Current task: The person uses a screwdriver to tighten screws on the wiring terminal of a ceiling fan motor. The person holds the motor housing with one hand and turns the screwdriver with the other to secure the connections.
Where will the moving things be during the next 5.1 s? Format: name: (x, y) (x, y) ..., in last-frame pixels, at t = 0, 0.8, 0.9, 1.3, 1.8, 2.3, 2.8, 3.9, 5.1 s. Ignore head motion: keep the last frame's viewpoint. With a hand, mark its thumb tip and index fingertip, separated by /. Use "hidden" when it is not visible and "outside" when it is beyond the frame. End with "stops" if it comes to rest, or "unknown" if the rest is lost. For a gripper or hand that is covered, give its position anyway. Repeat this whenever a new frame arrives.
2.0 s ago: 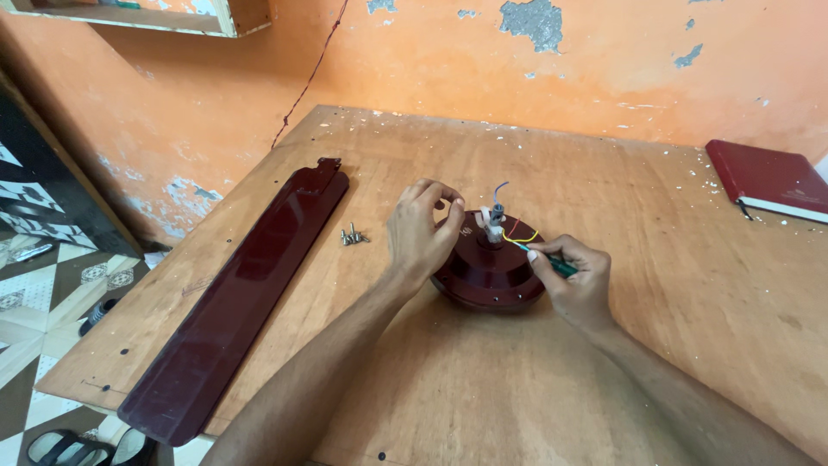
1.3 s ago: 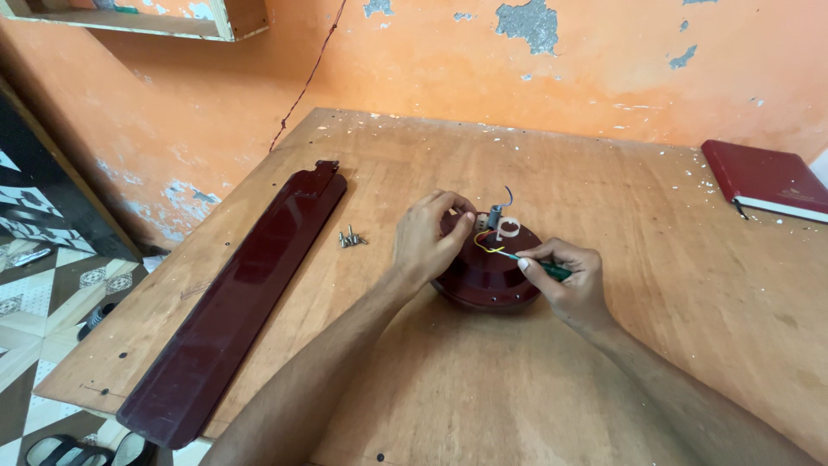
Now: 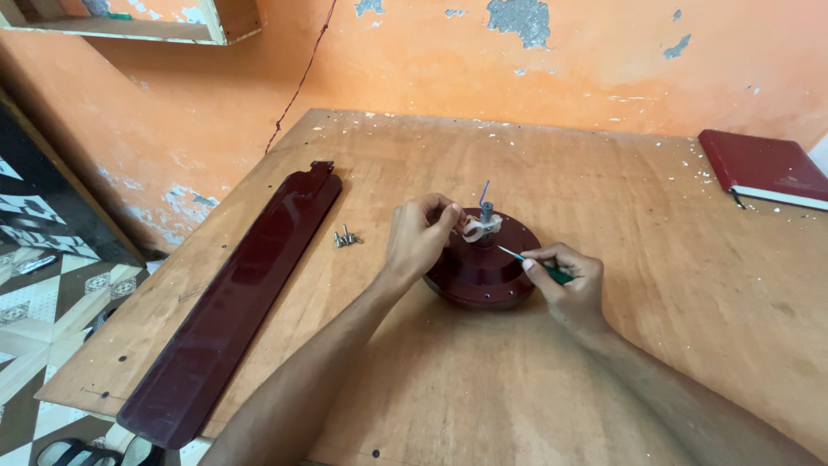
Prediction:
green-handled screwdriver: (536, 264) (542, 261) (541, 262) (540, 259) (541, 258) (541, 257) (531, 257) (525, 264) (515, 271)
left hand: (454, 205)/(459, 218) (446, 214)/(443, 215) (450, 215)/(446, 215) (458, 224)/(479, 209) (453, 208)/(455, 212) (454, 220)/(451, 214) (462, 224)/(455, 216) (460, 213)/(460, 213) (466, 231)/(475, 217)
right hand: (528, 261)/(526, 256) (535, 257)/(533, 253) (533, 257)/(530, 253) (539, 260)/(535, 252) (538, 257)/(534, 251) (534, 255)/(531, 246) (525, 258)/(520, 247) (519, 261)/(514, 249) (509, 272)/(505, 262)

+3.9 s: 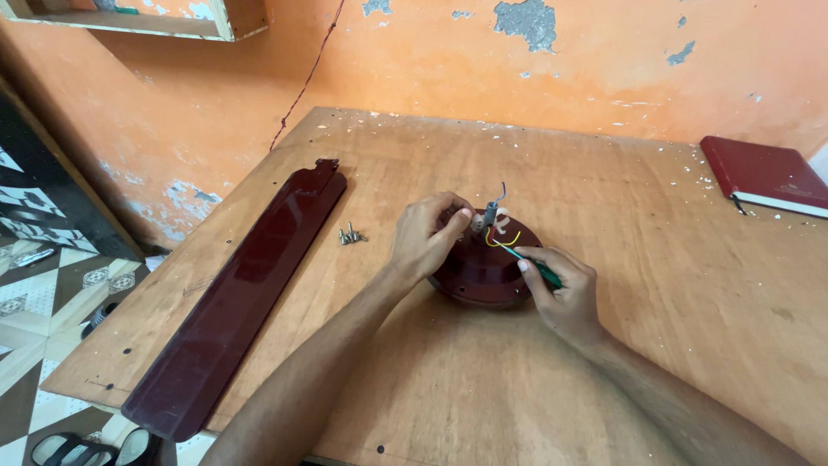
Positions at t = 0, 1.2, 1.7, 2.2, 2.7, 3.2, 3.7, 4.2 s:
green-handled screwdriver: (529, 264) (520, 271) (522, 278) (526, 269) (533, 229) (545, 196) (528, 245) (546, 249)
left hand: (466, 211)/(466, 211) (471, 230)/(481, 216) (470, 232)/(480, 214) (470, 234)/(479, 214) (469, 235)/(474, 212) (475, 239)/(480, 215) (472, 234)/(477, 214) (479, 231)/(477, 217)
right hand: (523, 261)/(519, 248) (514, 271)/(510, 261) (517, 275)/(514, 268) (516, 269)/(518, 261) (526, 235)/(526, 229) (543, 206)/(542, 210) (526, 252)/(525, 250) (537, 255)/(537, 245)

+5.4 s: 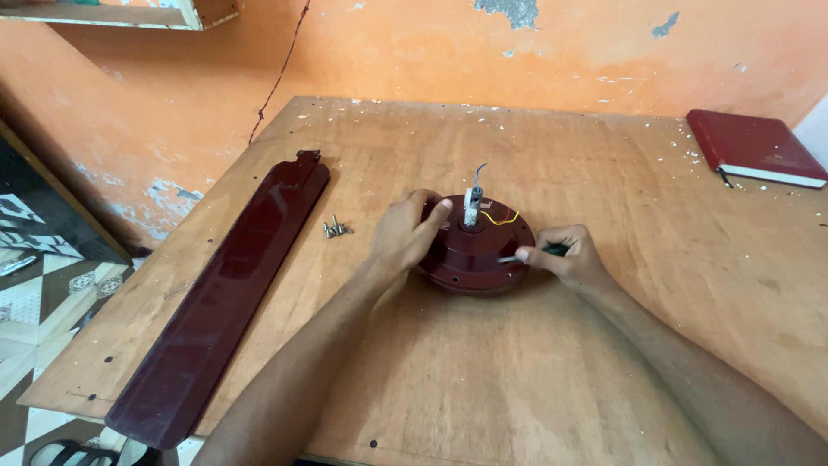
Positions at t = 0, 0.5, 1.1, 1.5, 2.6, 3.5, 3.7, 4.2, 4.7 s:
maroon ceiling fan motor: (475, 246) (475, 245) (467, 248) (471, 246) (458, 250) (444, 255) stops
green-handled screwdriver: (536, 254) (543, 256) (544, 256) (536, 261) (522, 268) (517, 270) (517, 271) (499, 277) (486, 282)
left hand: (444, 204)/(436, 204) (454, 206)/(441, 199) (416, 173)/(414, 195) (444, 191)/(452, 190) (429, 172)/(431, 173) (387, 141)/(385, 190) (406, 157)/(391, 178) (420, 169)/(410, 191) (409, 178)/(401, 201)
right hand: (522, 253)/(548, 268) (530, 255)/(569, 262) (530, 257)/(566, 263) (521, 262)/(554, 268) (505, 269)/(540, 273) (500, 272)/(540, 273) (499, 272)/(541, 274) (482, 283)/(505, 277) (471, 288)/(498, 281)

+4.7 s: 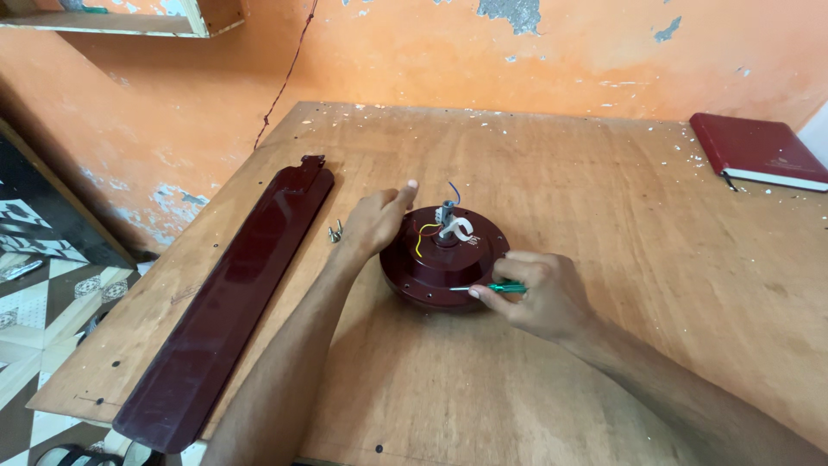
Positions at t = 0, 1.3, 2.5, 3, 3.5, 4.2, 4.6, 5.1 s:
green-handled screwdriver: (490, 287) (482, 295) (515, 275) stops
left hand: (412, 183)/(405, 206) (407, 212)/(406, 220) stops
right hand: (475, 294)/(502, 286) (473, 300)/(466, 292) (505, 281)/(498, 273) stops

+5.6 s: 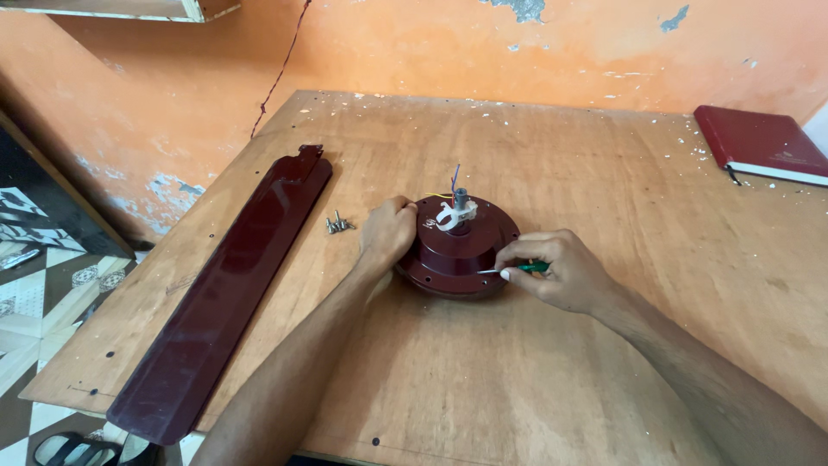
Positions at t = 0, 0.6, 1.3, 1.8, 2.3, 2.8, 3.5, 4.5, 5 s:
left hand: (411, 205)/(412, 208) (410, 205)/(411, 209) (411, 205)/(413, 208) (410, 204)/(412, 207) (412, 204)/(413, 207) (417, 192)/(413, 187) (427, 190)/(434, 186) (442, 201)/(449, 197) (438, 208)/(444, 214)

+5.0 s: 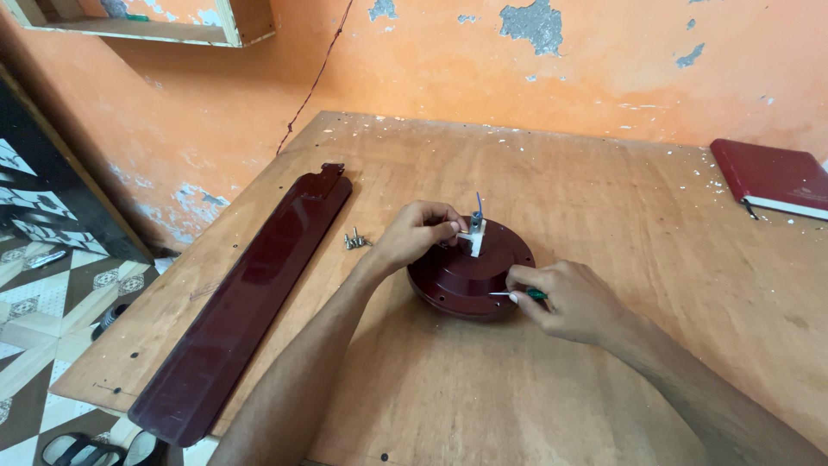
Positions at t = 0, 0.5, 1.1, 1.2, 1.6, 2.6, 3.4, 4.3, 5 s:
green-handled screwdriver: (523, 295) (523, 294) (533, 289) (534, 285) (541, 279) (548, 255) (551, 253) (558, 257) (552, 263)
left hand: (455, 229)/(461, 235) (458, 242)/(463, 228) (461, 244)/(461, 237) (462, 243)/(459, 235) (461, 243)/(460, 235) (457, 242)/(460, 233) (452, 224)/(453, 211) (448, 213)/(448, 205) (428, 211)/(434, 216)
right hand: (517, 301)/(514, 292) (517, 299)/(515, 292) (530, 295)/(527, 288) (531, 293)/(527, 284) (543, 283)/(539, 275) (541, 255)/(536, 247) (546, 251)/(559, 277) (523, 268)/(544, 266) (522, 282)/(542, 275)

